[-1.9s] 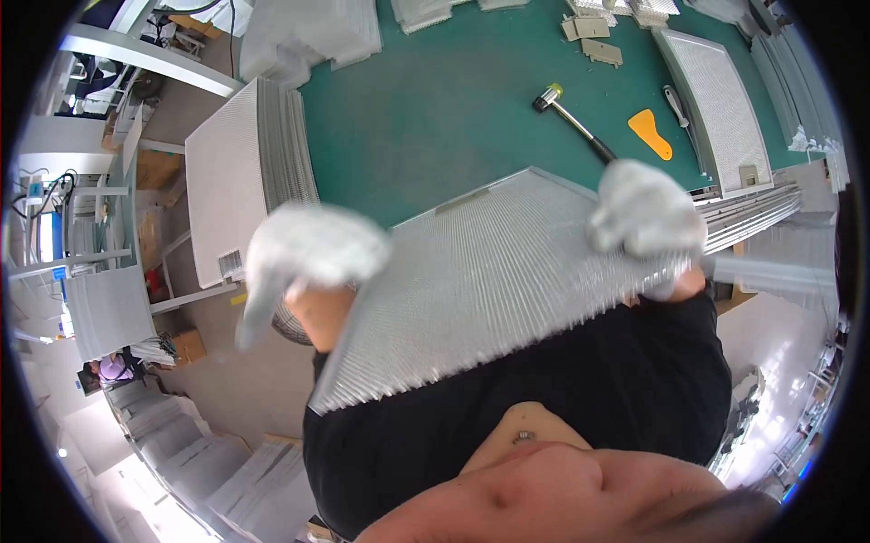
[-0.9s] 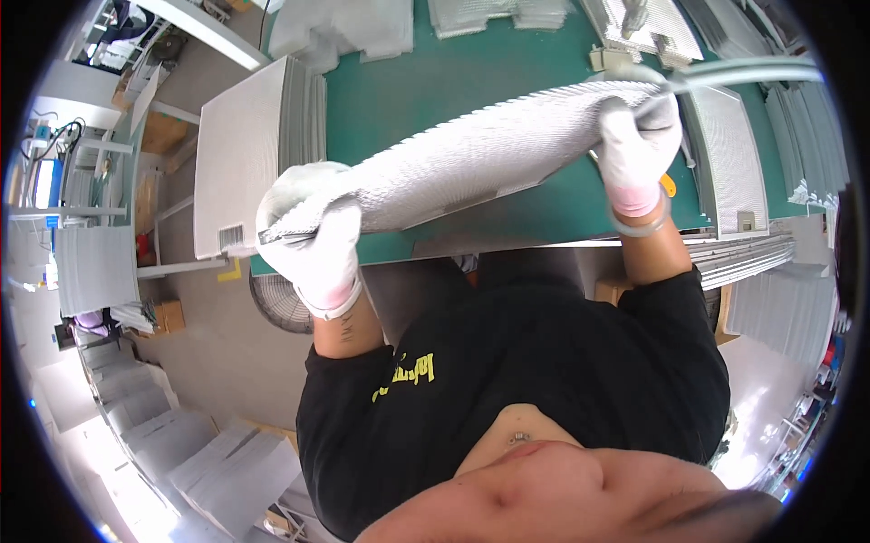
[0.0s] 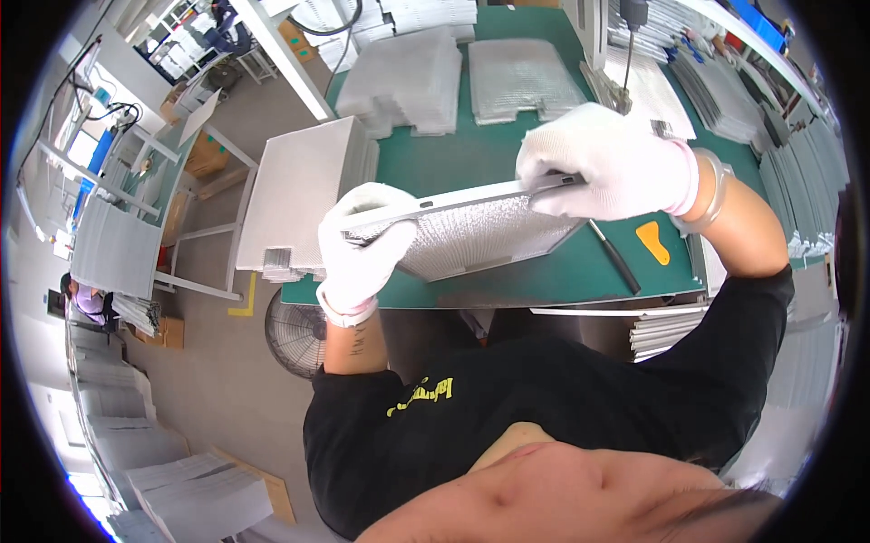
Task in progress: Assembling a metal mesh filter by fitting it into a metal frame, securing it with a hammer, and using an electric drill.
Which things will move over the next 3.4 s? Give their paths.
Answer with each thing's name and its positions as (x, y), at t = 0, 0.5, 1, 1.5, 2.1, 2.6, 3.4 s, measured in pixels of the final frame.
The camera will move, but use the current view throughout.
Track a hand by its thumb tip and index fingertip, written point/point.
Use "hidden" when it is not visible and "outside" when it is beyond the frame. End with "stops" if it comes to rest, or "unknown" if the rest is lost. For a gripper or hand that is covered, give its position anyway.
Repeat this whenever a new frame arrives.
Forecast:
metal-framed mesh filter: (476, 233) (465, 229) (455, 222) (453, 232) (449, 232) (530, 167) (464, 174)
black-handled mallet: (605, 242) (605, 242) (605, 242) (605, 242) (605, 242) (600, 230) (704, 161)
left hand: (416, 227)/(411, 206) (410, 202)/(331, 188) (366, 201)/(348, 186) (372, 197)/(352, 181) (393, 208)/(368, 185) (526, 142)/(566, 119) (586, 166)/(572, 115)
right hand: (552, 196)/(525, 181) (509, 180)/(447, 157) (514, 176)/(455, 161) (430, 188)/(408, 169) (491, 187)/(443, 169) (613, 249)/(615, 221) (717, 211)/(711, 153)

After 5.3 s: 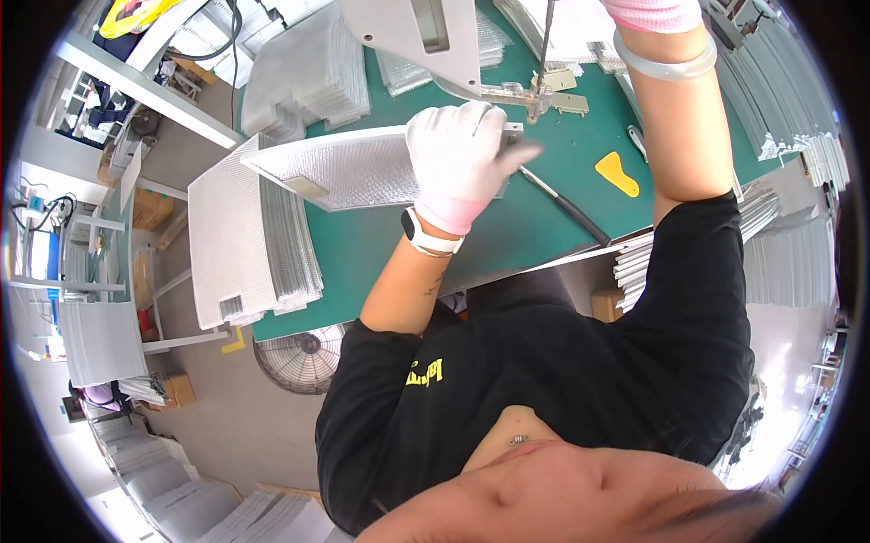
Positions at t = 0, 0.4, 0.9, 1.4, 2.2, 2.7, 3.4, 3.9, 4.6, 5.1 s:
metal-framed mesh filter: (374, 168) (370, 174) (345, 193) (354, 185) (370, 172) (370, 171) (374, 164) stops
electric drill with gray feeder: (455, 27) (436, 41) (395, 52) (384, 95) (489, 14) (523, 13) (516, 10) (522, 12) (508, 28) (495, 33)
left hand: (526, 142)/(498, 129) (519, 137)/(515, 119) (516, 136)/(514, 130) (512, 145)/(503, 149) (499, 134)/(491, 120) (506, 134)/(489, 122) (507, 124)/(486, 119) (502, 122)/(482, 118) (499, 118)/(478, 117) (508, 122)/(485, 119)

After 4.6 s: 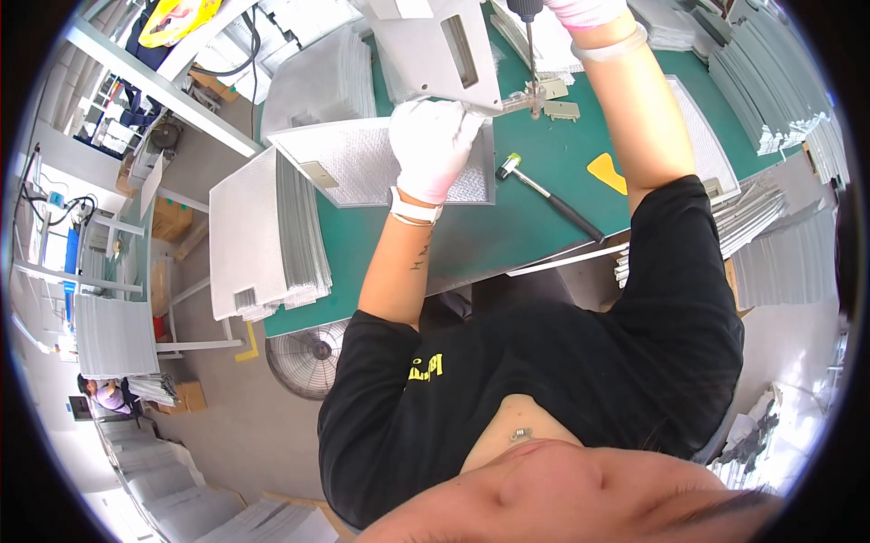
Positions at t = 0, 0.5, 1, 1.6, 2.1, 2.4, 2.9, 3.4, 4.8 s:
electric drill with gray feeder: (455, 34) (455, 40) (456, 42) (453, 51) (454, 51) (453, 54) (452, 56) (463, 57) (455, 61)

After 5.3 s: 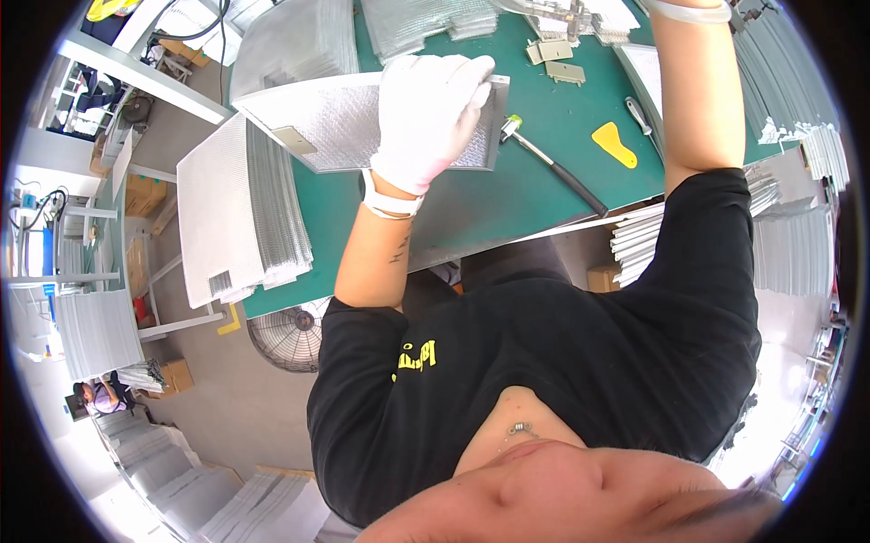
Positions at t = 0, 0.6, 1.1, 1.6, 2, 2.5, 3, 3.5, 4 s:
metal-framed mesh filter: (362, 122) (340, 138) (348, 147) (348, 147) (350, 148) (346, 151) (348, 149) (374, 203) (372, 230)
black-handled mallet: (553, 164) (553, 164) (593, 104) (660, 104) (703, 125) (575, 149) (567, 152) (543, 167) (533, 157)
left hand: (473, 84)/(475, 70) (460, 91)/(460, 74) (504, 111)/(450, 46) (488, 77)/(431, 28) (491, 72)/(434, 47) (495, 103)/(471, 72) (476, 104)/(467, 87) (461, 248)/(465, 232) (434, 314)/(434, 304)

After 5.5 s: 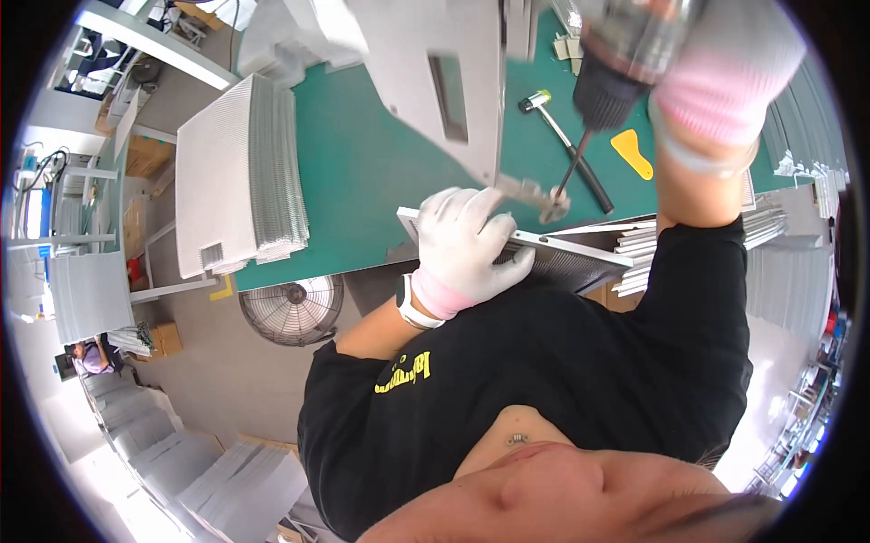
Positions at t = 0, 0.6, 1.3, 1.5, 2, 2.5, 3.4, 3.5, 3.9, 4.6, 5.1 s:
metal-framed mesh filter: (544, 261) (555, 279) (562, 286) (563, 284) (586, 295) (547, 259) (712, 140) (711, 150) (716, 150) (715, 140) (715, 140)
electric drill with gray feeder: (537, 48) (557, 78) (533, 130) (539, 146) (548, 187) (684, 15) outside stops
notched metal mesh sheet: (215, 176) (215, 176) (215, 176) (215, 176) (215, 176) (215, 176) (217, 157) (219, 153) (218, 161) (436, 148) (437, 145)
left hand: (527, 247)/(515, 227) (540, 261)/(535, 245) (545, 279)/(563, 248) (548, 282)/(561, 254) (540, 264)/(560, 250) (525, 234)/(515, 208) (251, 226)/(221, 224) (252, 226)/(222, 225) (184, 226)/(190, 226) (490, 247)/(450, 201) (439, 179)/(413, 138)

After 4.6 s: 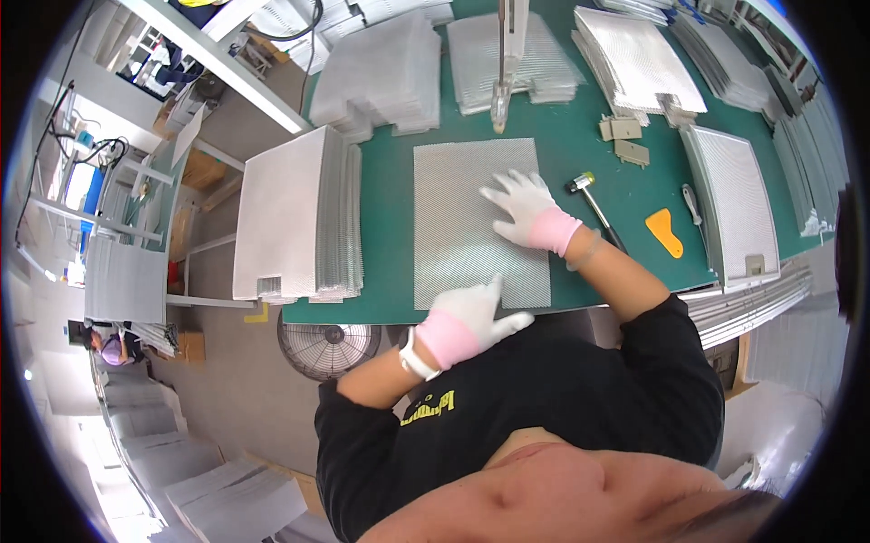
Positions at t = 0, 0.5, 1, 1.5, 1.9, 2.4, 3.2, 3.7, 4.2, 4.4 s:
notched metal mesh sheet: (378, 68) (373, 67) (359, 60) (454, 189) (468, 214) (469, 218) (468, 217) (472, 210) stops
left hand: (521, 314)/(488, 271) (479, 250)/(458, 210) (481, 249)/(460, 211) (384, 266)/(398, 231) (449, 270)/(400, 238) unknown
right hand: (501, 221)/(487, 189) (404, 57)/(423, 35) (391, 4)/outside (551, 172)/(545, 145) (530, 223)/(530, 184) (524, 224)/(524, 188) (526, 227)/(528, 195) (562, 76)/(574, 62) (593, 53)/(595, 41) (564, 63)/(570, 51)

